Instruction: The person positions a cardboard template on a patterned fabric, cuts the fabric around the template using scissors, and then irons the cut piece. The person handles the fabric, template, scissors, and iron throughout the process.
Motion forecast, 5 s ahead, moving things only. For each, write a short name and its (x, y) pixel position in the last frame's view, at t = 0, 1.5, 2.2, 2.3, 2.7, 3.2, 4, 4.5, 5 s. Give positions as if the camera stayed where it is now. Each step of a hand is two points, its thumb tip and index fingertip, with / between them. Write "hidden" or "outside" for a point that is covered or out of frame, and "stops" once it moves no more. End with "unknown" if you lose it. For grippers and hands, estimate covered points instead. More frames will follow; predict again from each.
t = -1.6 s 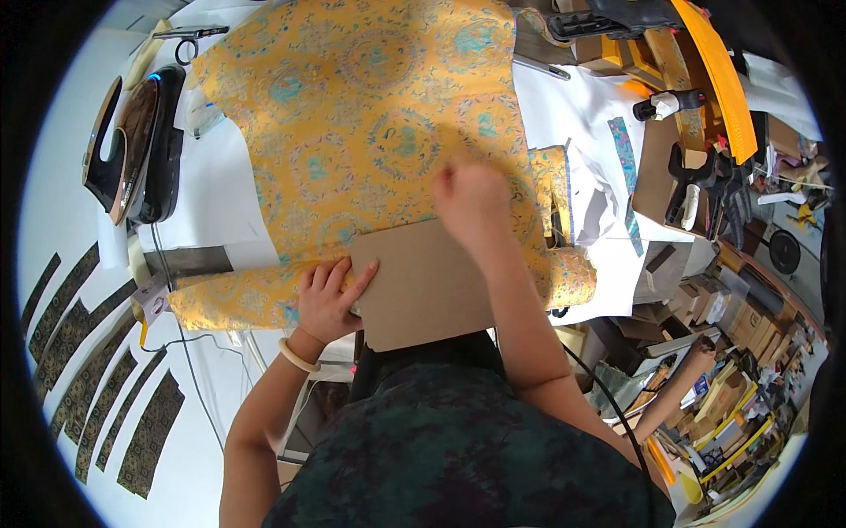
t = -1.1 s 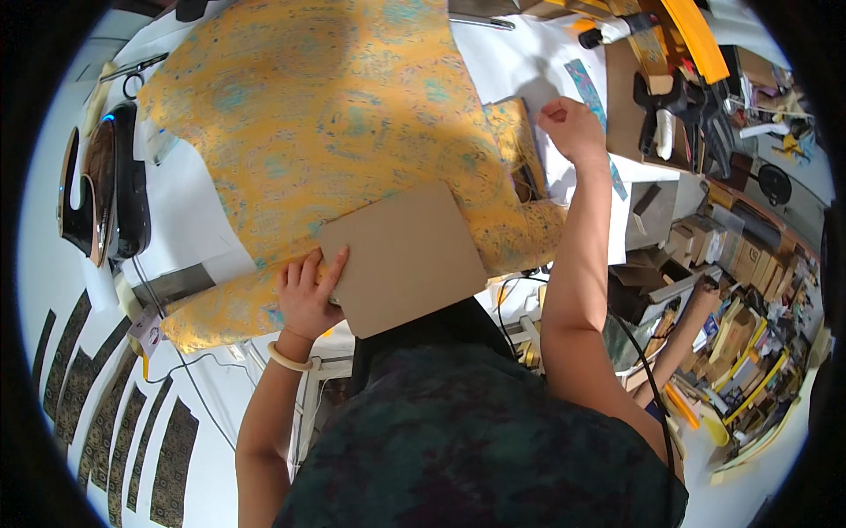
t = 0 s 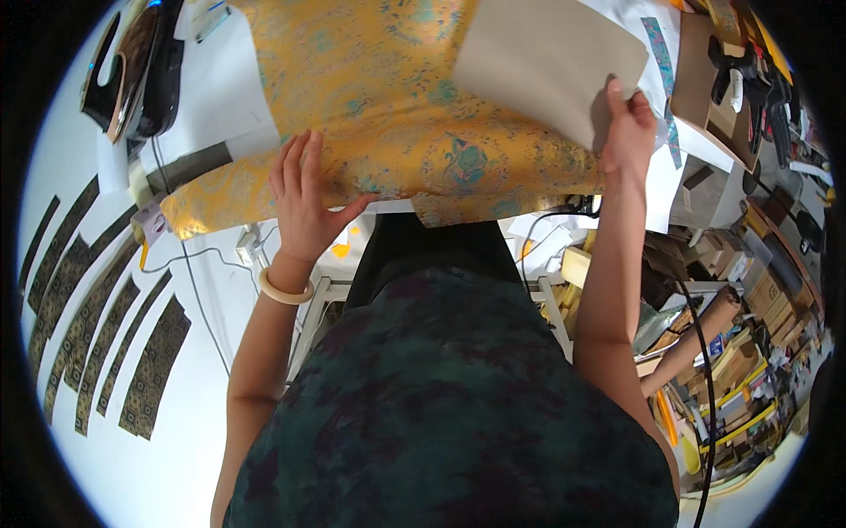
yellow patterned fabric roll: (377, 139) (358, 119) (348, 90) (342, 83) (350, 68) (351, 81) (369, 102) (378, 79) (389, 54)
brown cardboard template: (549, 66) (530, 6) (530, 6) (530, 6) (530, 6) (530, 6) (530, 17) (444, 175) (445, 176)
left hand: (364, 188)/(322, 133) (301, 225)/(281, 207) (305, 182)/(277, 136) (289, 161)/(259, 113) (272, 143)/(249, 111) (263, 176)/(240, 148) (378, 185)/(351, 158) (365, 164)/(354, 123) (392, 179)/(384, 147)
right hand: (613, 77)/(608, 78) (498, 174)/(489, 135) (515, 96)/(516, 49) (514, 82)/(528, 45) (510, 108)/(510, 61) (511, 121)/(526, 94) (568, 7)/outside (454, 111)/(450, 106) (356, 105)/(340, 66)

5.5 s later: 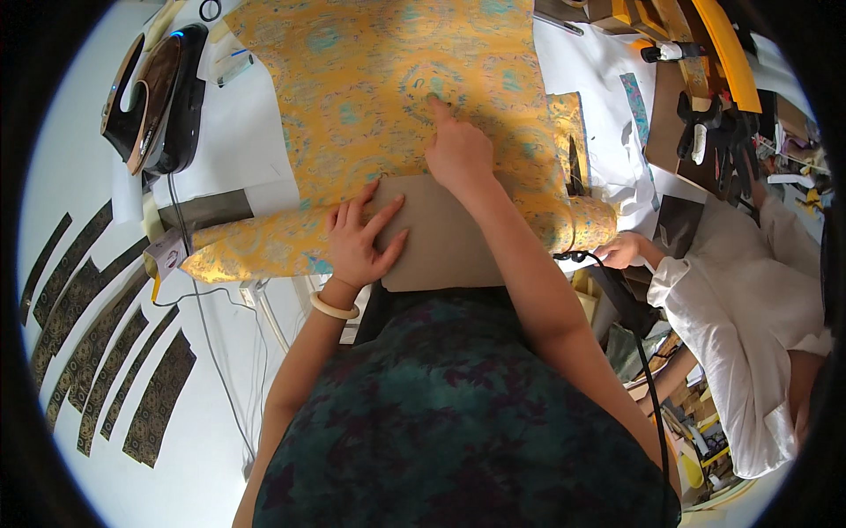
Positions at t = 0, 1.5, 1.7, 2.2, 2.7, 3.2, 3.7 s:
left hand: (404, 234)/(401, 200) (403, 234)/(399, 203) (405, 237)/(401, 203) (404, 247)/(396, 222) (399, 247)/(397, 211) (400, 247)/(397, 209) (403, 243)/(392, 221)
right hand: (434, 140)/(437, 101) (373, 160)/(357, 125) (377, 162)/(359, 134) (377, 161)/(376, 123) (464, 141)/(477, 109) (495, 134)/(504, 102) (375, 178)/(356, 138)

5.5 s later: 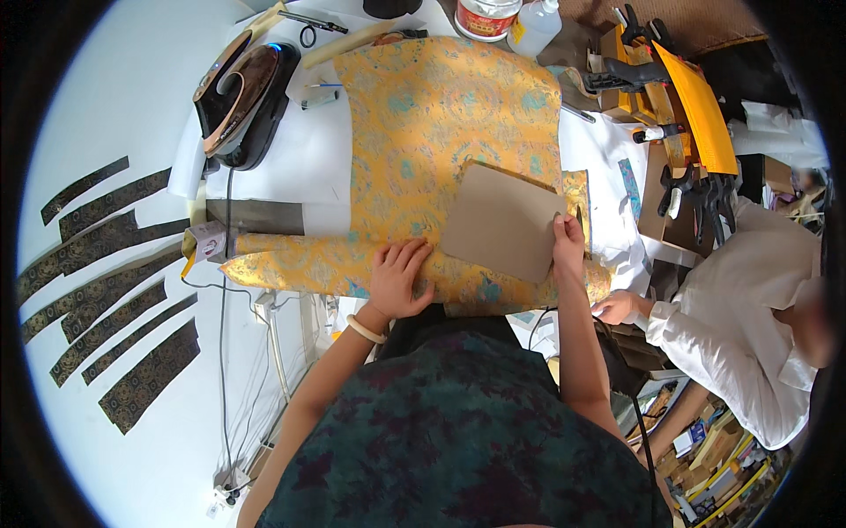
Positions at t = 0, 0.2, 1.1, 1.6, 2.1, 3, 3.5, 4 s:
yellow patterned fabric roll: (423, 205) (422, 204) (422, 206) (423, 213) (422, 205) (437, 268) (442, 262) (429, 258)
brown cardboard template: (502, 222) (503, 225) (497, 239) (492, 258) (487, 267) (443, 200) (414, 193) (409, 192)
left hand: (429, 286)/(429, 243) (428, 295)/(432, 247) (428, 300)/(427, 254) (415, 303)/(421, 271) (410, 305)/(417, 280) (419, 298)/(430, 261) (434, 277)/(424, 247) (391, 238)/(369, 224)
right hand: (556, 216)/(551, 219) (556, 217)/(552, 221) (557, 237)/(550, 236) (552, 263)/(551, 263) (546, 274)/(546, 278) (494, 182)/(493, 179) (471, 171)/(479, 173) (462, 241)/(466, 223)

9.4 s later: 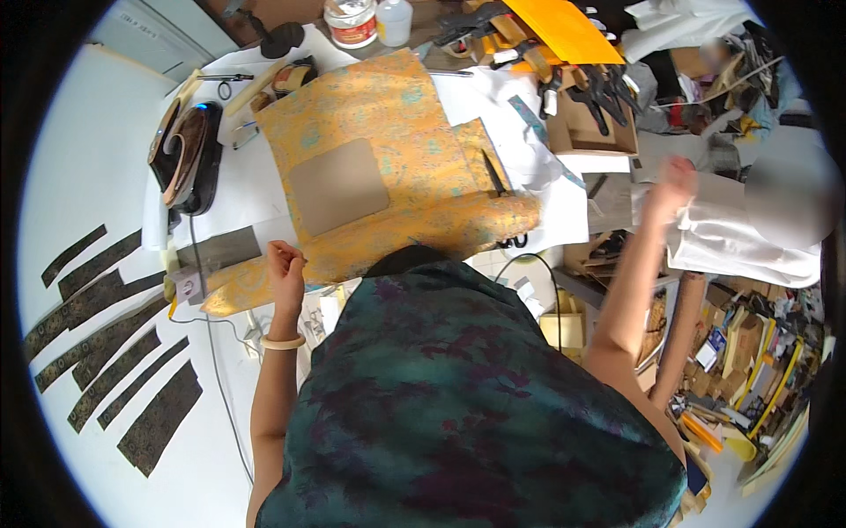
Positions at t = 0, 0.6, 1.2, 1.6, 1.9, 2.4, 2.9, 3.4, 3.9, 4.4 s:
left hand: (299, 257)/(292, 250) (343, 239)/(334, 242) (378, 260)/(374, 261) (367, 256)/(364, 251) (360, 253)/(361, 249) (371, 269)/(364, 269) (371, 262)/(366, 257) (371, 256)/(370, 252) (314, 215)/(313, 211) (316, 214)/(299, 223)
right hand: (660, 166)/(666, 157) (438, 191)/(432, 176) (386, 252)/(381, 252) (377, 249)/(369, 248) (369, 248)/(362, 249) (372, 270)/(377, 272) (388, 238)/(388, 250) (377, 254)/(385, 250) (392, 191)/(387, 203) (389, 193)/(388, 183)

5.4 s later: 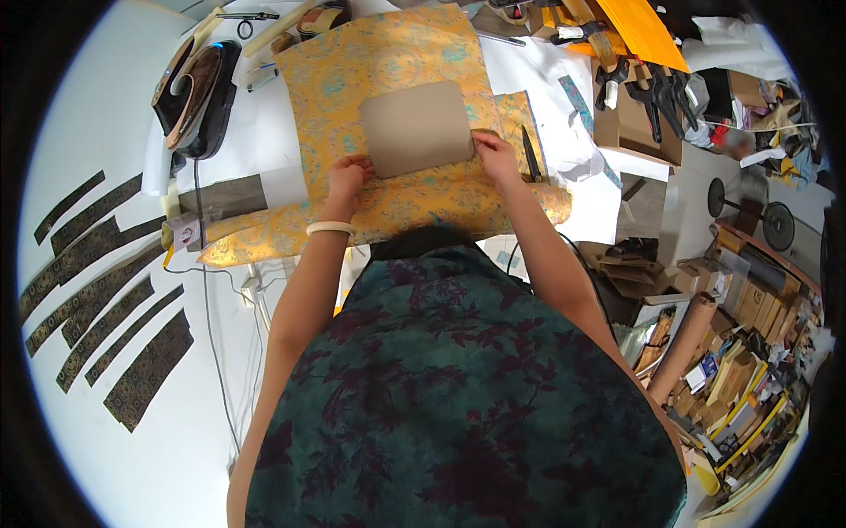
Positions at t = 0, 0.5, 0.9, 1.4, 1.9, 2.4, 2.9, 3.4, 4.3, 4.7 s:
yellow patterned fabric roll: (397, 193) (397, 193) (397, 193) (397, 193) (397, 193) (397, 193) (442, 182) (433, 197) (379, 121) (378, 124)
brown cardboard template: (416, 129) (395, 113) (380, 39) (391, 57) (392, 60) (414, 131) (422, 136) stops
brown cardboard template: hidden hidden hidden hidden hidden hidden hidden hidden (452, 169) (570, 184)
large black scissors: (531, 158) (531, 158) (531, 158) (531, 158) (531, 158) (531, 158) (528, 153) (553, 144) (581, 167) (581, 167)
left hand: (362, 171)/(367, 155) (339, 139)/(342, 135) (304, 66)/(299, 58) (324, 89)/(323, 78) (329, 99)/(326, 84) (370, 160)/(361, 150) (412, 222)/(411, 189) (402, 221)/(410, 182) (365, 143)/(361, 102) (367, 145)/(362, 103)
right hand: (476, 142)/(469, 133) (452, 121)/(451, 109) (462, 47)/(462, 31) (464, 80)/(469, 62) (464, 86)/(468, 68) (467, 152)/(473, 140) (523, 163)/(532, 160) (552, 146)/(555, 140) (490, 173)/(501, 173) (613, 201)/(615, 199)

